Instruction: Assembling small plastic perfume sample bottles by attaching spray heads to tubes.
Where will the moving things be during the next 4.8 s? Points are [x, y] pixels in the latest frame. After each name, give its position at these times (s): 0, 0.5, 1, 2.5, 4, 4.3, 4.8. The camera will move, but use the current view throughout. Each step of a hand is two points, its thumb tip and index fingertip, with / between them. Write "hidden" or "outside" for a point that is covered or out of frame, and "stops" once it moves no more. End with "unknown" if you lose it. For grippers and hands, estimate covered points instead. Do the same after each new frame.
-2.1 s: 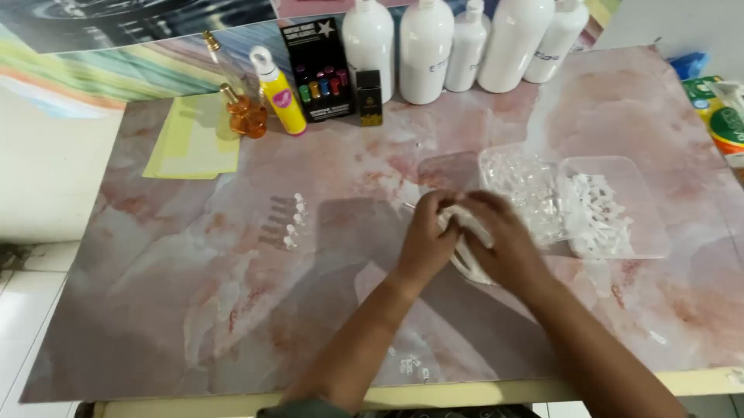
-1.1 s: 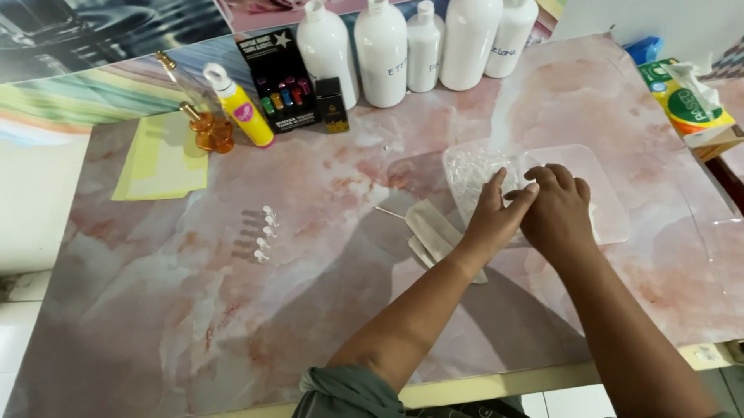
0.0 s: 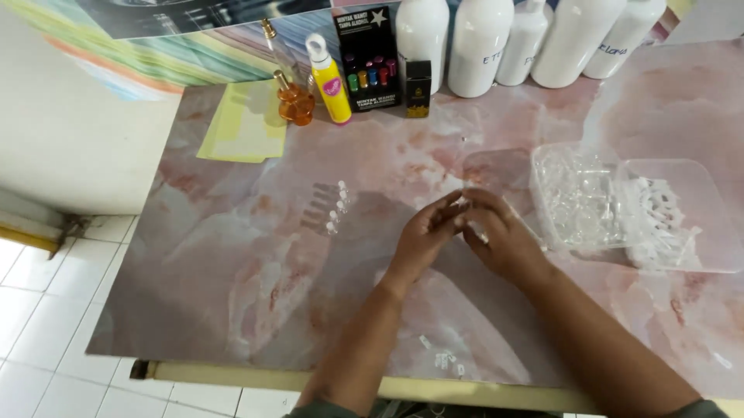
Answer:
left hand: [463, 217]/[457, 191] [453, 228]/[449, 197] [457, 233]/[447, 192] [455, 237]/[454, 196] [452, 230]/[442, 192] [461, 238]/[438, 190] [458, 235]/[445, 193]

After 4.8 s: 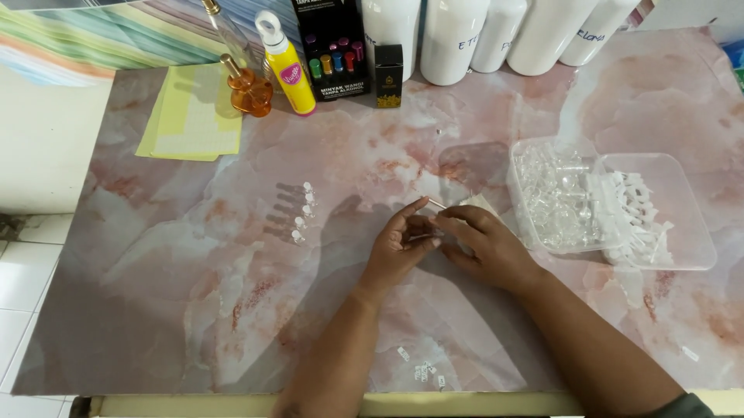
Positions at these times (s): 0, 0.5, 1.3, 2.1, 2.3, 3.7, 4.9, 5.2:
thin white swab stick: [438, 204] [438, 204] [438, 204] [438, 204] [438, 204] [448, 225] [446, 223] [451, 230]
small clear sample vial: [428, 235] [433, 234] [437, 231] [415, 221] [417, 219] [432, 232] [430, 234] [431, 244]
left hand: [439, 243]/[424, 197] [440, 246]/[418, 200] [443, 240]/[437, 211] [432, 230]/[422, 214] [430, 227]/[422, 211] [434, 237]/[439, 221] [442, 243]/[438, 216] [448, 246]/[445, 222]
right hand: [443, 242]/[433, 217] [444, 244]/[437, 219] [443, 241]/[441, 221] [473, 239]/[465, 215] [448, 213]/[447, 205] [459, 223]/[456, 216] [468, 214]/[471, 212] [472, 212]/[458, 225]

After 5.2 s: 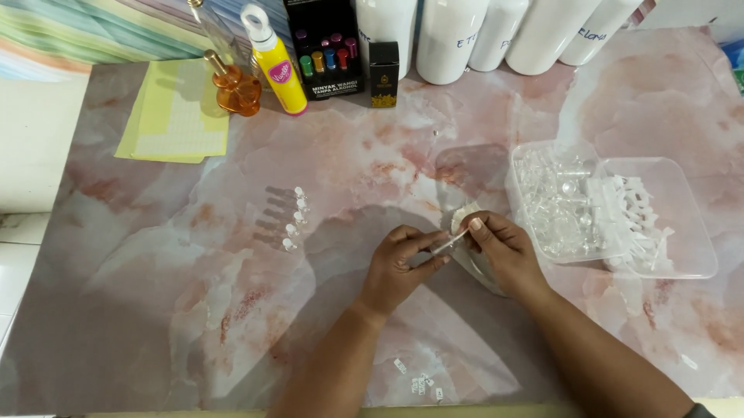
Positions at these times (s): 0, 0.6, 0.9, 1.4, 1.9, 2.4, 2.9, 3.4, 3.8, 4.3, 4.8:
thin white swab stick: [451, 242] [453, 238] [452, 244] [454, 242] [447, 239] [454, 231] [458, 229] [466, 235] [457, 246] stops
left hand: [446, 255]/[445, 230] [444, 256]/[443, 229] [442, 254]/[441, 231] [436, 253]/[439, 228] [436, 248]/[437, 224] [439, 242]/[437, 224] [439, 244]/[438, 225] [444, 254]/[445, 229] [447, 255]/[450, 232] [438, 246]/[442, 236] [435, 247]/[439, 239]
right hand: [472, 220]/[457, 232] [467, 230]/[460, 226] [466, 229]/[456, 230] [467, 230]/[461, 237] [463, 221]/[459, 225] [476, 215]/[469, 225] [480, 212]/[474, 221] [483, 212]/[477, 222] [465, 231]/[464, 235] [467, 243]/[469, 237] [462, 237]/[463, 235]

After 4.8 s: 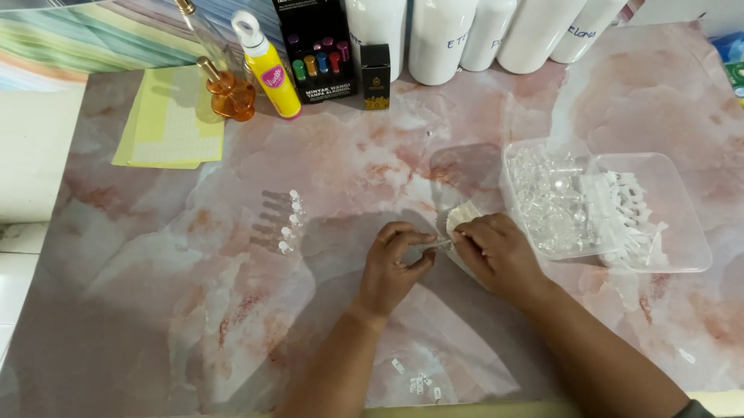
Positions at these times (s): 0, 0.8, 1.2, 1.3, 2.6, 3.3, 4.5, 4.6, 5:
small clear sample vial: [431, 245] [433, 244] [430, 241] [430, 247] [435, 247] [434, 245] [414, 237] stops
left hand: [429, 246]/[432, 237] [437, 252]/[426, 223] [438, 252]/[413, 218] [441, 251]/[413, 219] [432, 247]/[437, 235] [436, 253]/[439, 228] [424, 236]/[421, 222] stops
right hand: [456, 235]/[456, 233] [460, 246]/[457, 236] [472, 224]/[465, 228] [459, 233]/[453, 239] [461, 229]/[459, 234] [458, 234]/[456, 235] [466, 213]/[457, 220] [465, 214]/[458, 221] [460, 219]/[453, 222]

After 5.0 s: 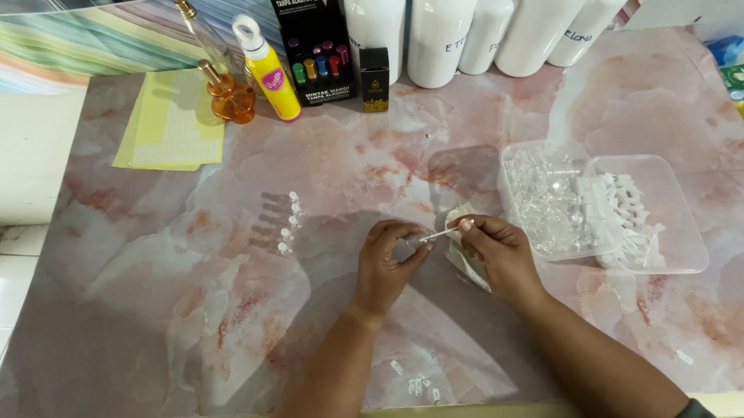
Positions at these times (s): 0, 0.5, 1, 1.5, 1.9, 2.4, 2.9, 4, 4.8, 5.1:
thin white swab stick: [442, 233] [440, 238] [446, 245] [445, 245] [438, 240] [432, 250] [433, 244] [436, 238] [430, 242] [437, 247]
small clear sample vial: [415, 242] [425, 241] [432, 248] [431, 248] [423, 246] [419, 249] [421, 243] [421, 242] [418, 242] [426, 253]
left hand: [432, 242]/[423, 226] [441, 252]/[419, 226] [432, 247]/[431, 235] [435, 250]/[431, 233] [435, 248]/[430, 232] [415, 235]/[424, 217] [415, 236]/[429, 220] [435, 249]/[425, 233] [408, 235]/[428, 234] [433, 250]/[433, 250]
right hand: [459, 221]/[451, 224] [453, 234]/[458, 235] [462, 229]/[460, 240] [453, 240]/[445, 231] [456, 226]/[444, 236] [449, 239]/[444, 239] [446, 243]/[442, 237] [447, 228]/[442, 230] [447, 242]/[445, 234] [445, 235]/[444, 233]

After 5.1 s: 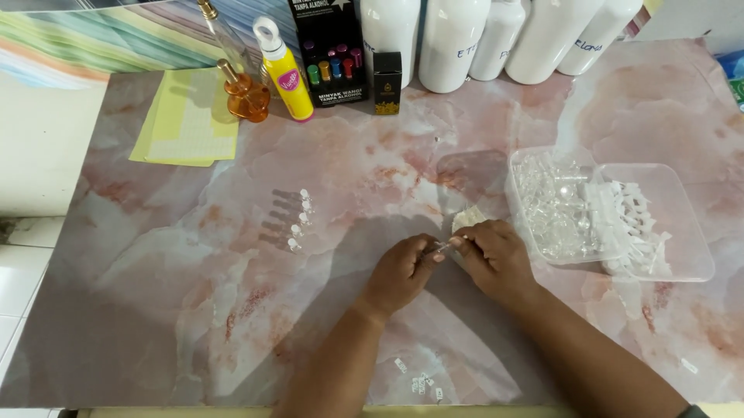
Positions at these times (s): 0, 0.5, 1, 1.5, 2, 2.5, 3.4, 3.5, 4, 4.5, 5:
white tissue: [468, 221] [468, 221] [468, 221] [468, 221] [468, 221] [468, 221] [468, 221] [468, 221] [466, 243] [465, 254] [488, 307]
thin white swab stick: [444, 246] [423, 261] [437, 247] [446, 241] [450, 241] [460, 235] [453, 232] [453, 232] [436, 219] hidden hidden
small clear sample vial: [432, 252] [412, 264] [423, 247] [434, 242] [438, 240] [434, 239] [429, 232] [413, 227] [397, 222] [416, 230] [429, 237]
left hand: [440, 249]/[439, 250] [415, 230]/[409, 274] [418, 234]/[427, 244] [438, 242]/[431, 232] [439, 242]/[437, 227] [438, 237]/[435, 223] [441, 241]/[435, 219] [421, 233]/[412, 208] [408, 233]/[396, 201] [428, 244]/[415, 209] [445, 270]/[433, 229]
right hand: [452, 235]/[451, 233] [436, 258]/[431, 252] [447, 241]/[447, 241] [455, 233]/[456, 233] [455, 238]/[457, 237] [481, 224]/[480, 225] [475, 227]/[473, 225] [471, 235]/[467, 229] [439, 237]/[431, 233] [469, 246]/[468, 235] [456, 256]/[448, 242]

